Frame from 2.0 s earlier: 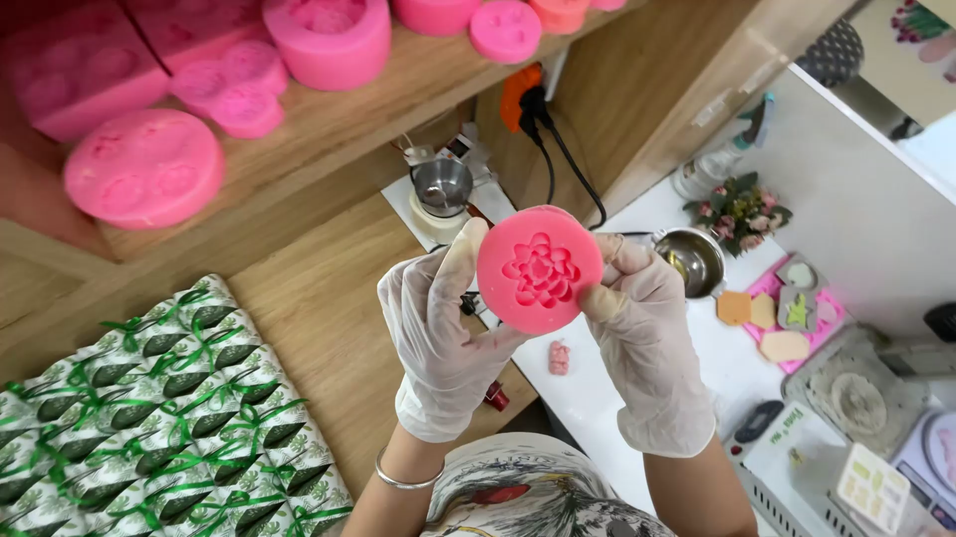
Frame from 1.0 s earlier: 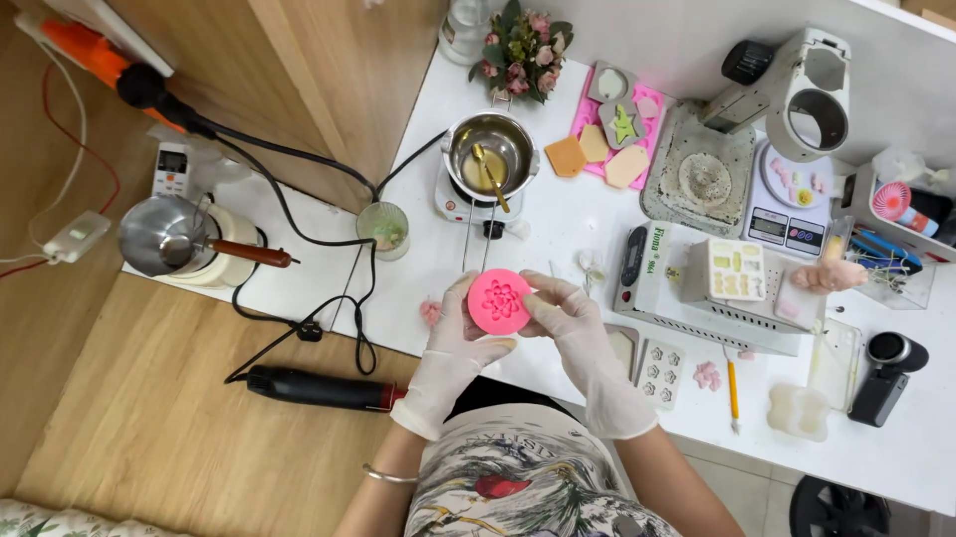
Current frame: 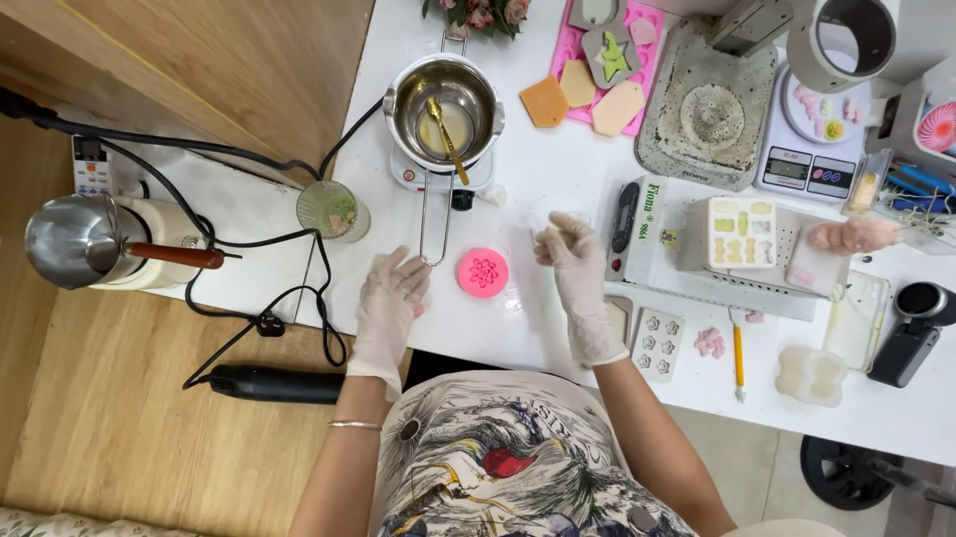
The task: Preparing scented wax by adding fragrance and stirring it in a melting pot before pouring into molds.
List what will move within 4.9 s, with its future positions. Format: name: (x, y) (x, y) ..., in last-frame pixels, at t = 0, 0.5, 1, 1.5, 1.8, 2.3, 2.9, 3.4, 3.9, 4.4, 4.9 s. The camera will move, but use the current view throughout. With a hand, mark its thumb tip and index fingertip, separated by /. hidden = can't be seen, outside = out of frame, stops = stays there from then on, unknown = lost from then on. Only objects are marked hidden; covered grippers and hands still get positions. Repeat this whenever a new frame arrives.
steel melting pot with wire handle: (444, 112) (427, 136) (430, 139) (440, 146) (438, 147) (420, 143) (427, 142) (425, 142) (424, 141) stops
long gold spoon: (448, 140) (435, 162) (456, 144) (493, 154) (486, 169) (488, 165) (494, 165) (498, 161) (496, 162) (522, 230) (518, 275)
left hand: (380, 255)/(406, 250) (441, 222)/(452, 237) (443, 227)/(447, 246) (445, 230)/(446, 252) (444, 233)/(444, 257) (433, 230)/(435, 252) (438, 232)/(440, 248) (439, 231)/(439, 245) (438, 229)/(439, 243) (434, 224)/(436, 236) (431, 222)/(430, 236)
right hand: (547, 231)/(551, 219) (441, 185)/(458, 182) (464, 150)/(471, 140) (522, 141)/(504, 147) (535, 144)/(510, 158) (551, 145)/(521, 158) (559, 147)/(531, 158) (561, 140)/(532, 154) (567, 145)/(535, 156) (592, 216)/(561, 226) (573, 260)/(548, 270)

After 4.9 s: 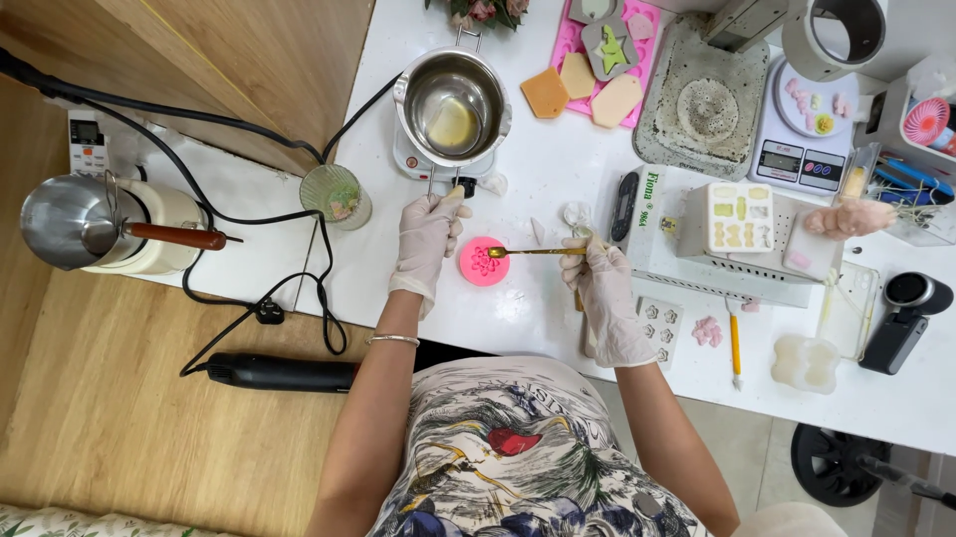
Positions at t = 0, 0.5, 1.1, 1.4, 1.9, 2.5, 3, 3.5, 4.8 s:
steel melting pot with wire handle: (453, 107) (452, 109) (440, 109) (440, 112) (433, 104) (410, 159) stops
long gold spoon: (539, 251) (527, 148) (477, 124) (473, 122) (459, 120) (411, 176) stops
left hand: (458, 195)/(457, 209) (459, 194)/(459, 212) (454, 194)/(457, 202) (455, 196)/(447, 208) (444, 200)/(424, 193) outside outside outside unknown
right hand: (594, 236)/(569, 246) (601, 127)/(568, 139) (508, 112)/(499, 117) (501, 109)/(497, 112) (489, 108)/(501, 90) outside outside outside unknown

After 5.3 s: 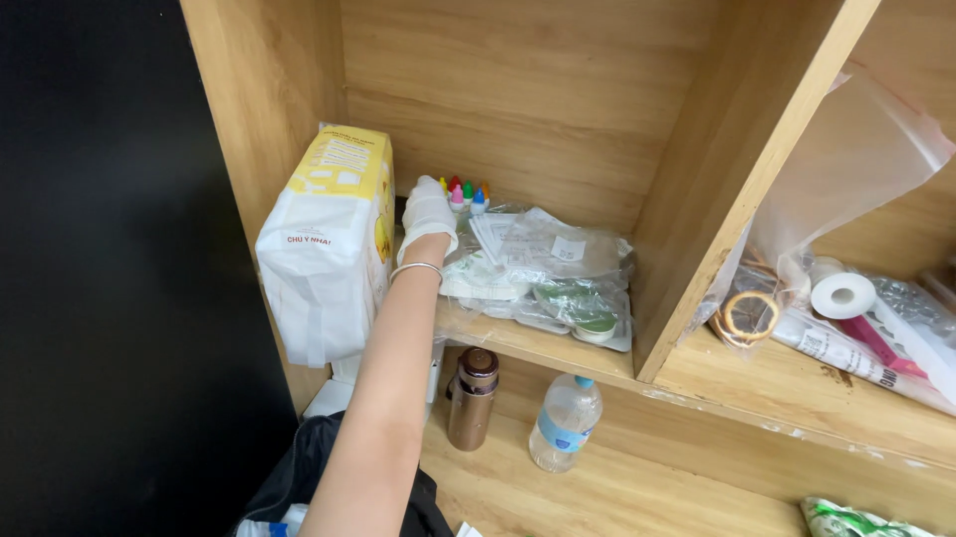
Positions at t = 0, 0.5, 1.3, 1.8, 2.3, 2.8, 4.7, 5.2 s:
small dropper bottle with purple cap: hidden (646, 300) outside outside hidden hidden outside outside
left hand: (438, 194)/(434, 192) (653, 326)/(637, 248) outside outside unknown

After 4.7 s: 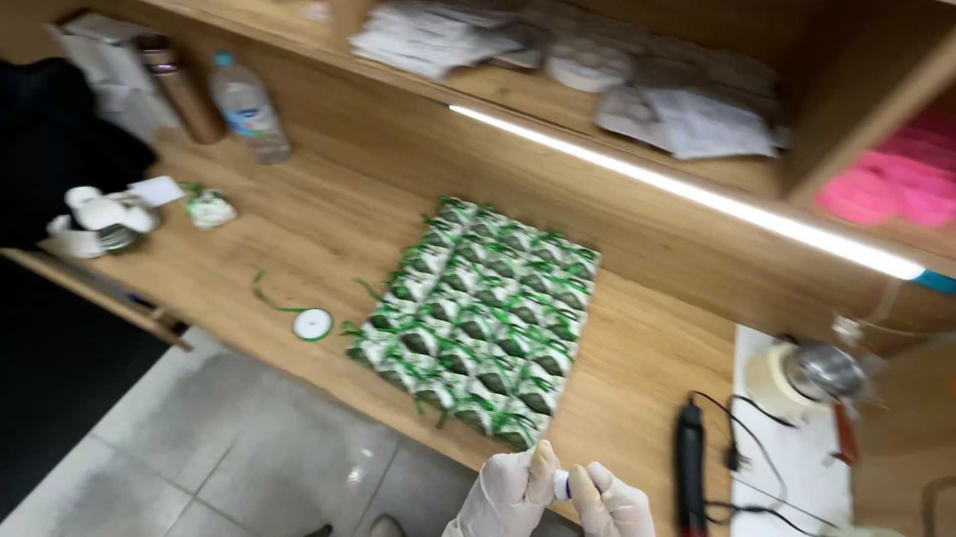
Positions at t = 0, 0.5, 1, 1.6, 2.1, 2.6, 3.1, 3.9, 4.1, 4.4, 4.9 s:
small dropper bottle with purple cap: (562, 485) (361, 338) (235, 244) outside outside hidden hidden hidden outside hidden hidden
small dropper bottle with red top: hidden hidden hidden outside outside outside outside outside outside outside (5, 211)
small red bottle cap: hidden hidden hidden outside outside outside outside outside outside outside (64, 74)

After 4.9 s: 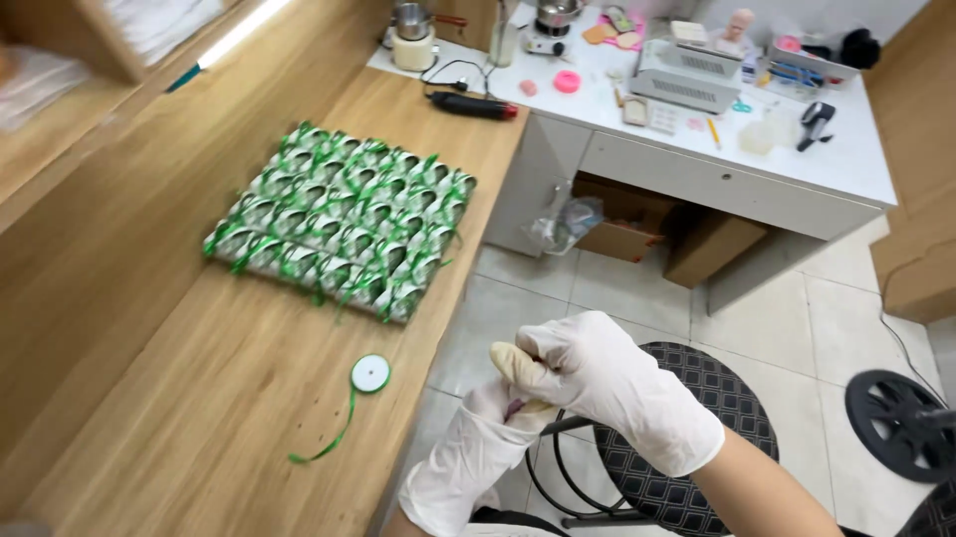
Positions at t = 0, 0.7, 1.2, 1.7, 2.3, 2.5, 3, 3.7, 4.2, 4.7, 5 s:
steel melting pot with wire handle: (556, 9) (556, 9) (556, 9) (556, 9) (556, 9) (556, 9) outside outside outside stops
long gold spoon: hidden hidden (560, 14) (560, 14) (560, 14) (560, 14) (560, 14) (560, 14) (599, 40) stops
small dropper bottle with red top: (518, 403) (524, 127) (596, 29) outside outside outside outside outside outside outside outside
small red bottle cap: (324, 351) (541, 103) outside (606, 72) (573, 79) stops
left hand: (552, 398)/(551, 391) (546, 152)/(536, 139) (597, 35)/(598, 42) outside/(553, 5) outside outside outside outside outside outside outside
right hand: (497, 358)/(536, 364) (551, 122)/(541, 93) (639, 11)/outside (601, 81)/(600, 78) (581, 50)/(578, 58) (551, 16)/(540, 26) (583, 23)/(581, 32) (584, 57)/(578, 70) (607, 53)/(615, 55) (609, 48)/(605, 53) (610, 48)/(606, 53)

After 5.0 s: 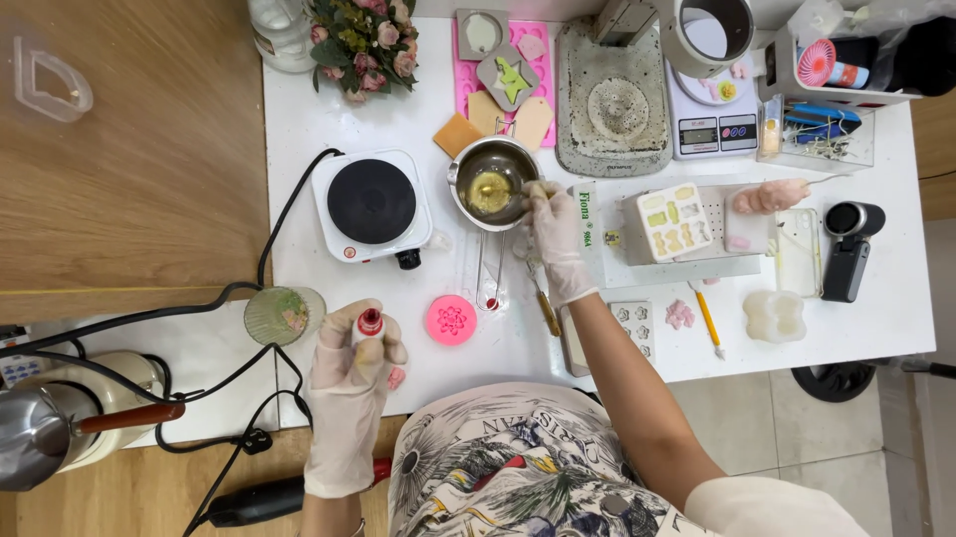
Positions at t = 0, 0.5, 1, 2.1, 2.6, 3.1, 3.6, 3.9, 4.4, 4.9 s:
long gold spoon: (517, 195) (512, 208) (516, 209) (504, 203) (501, 202) (495, 210) (495, 223) (494, 215) (498, 223) (509, 226)
small dropper bottle with red top: (369, 330) (477, 293) (496, 291) (499, 305) (503, 307) (501, 309) (506, 315) (508, 316) (501, 315) (497, 308)
left hand: (377, 340)/(377, 310) (482, 303)/(480, 280) (498, 295)/(506, 281) (503, 311)/(506, 289) (509, 321)/(507, 298) (508, 320)/(506, 295) (514, 326)/(513, 301) (515, 326)/(515, 301) (509, 325)/(511, 303) (504, 321)/(505, 297)
right hand: (539, 187)/(533, 189) (529, 188)/(523, 193) (524, 204)/(524, 206) (510, 213)/(513, 208) (508, 217)/(511, 214) (508, 223)/(511, 219) (511, 222)/(511, 220) (508, 227)/(513, 222) (513, 222)/(509, 217) (521, 214)/(521, 213)

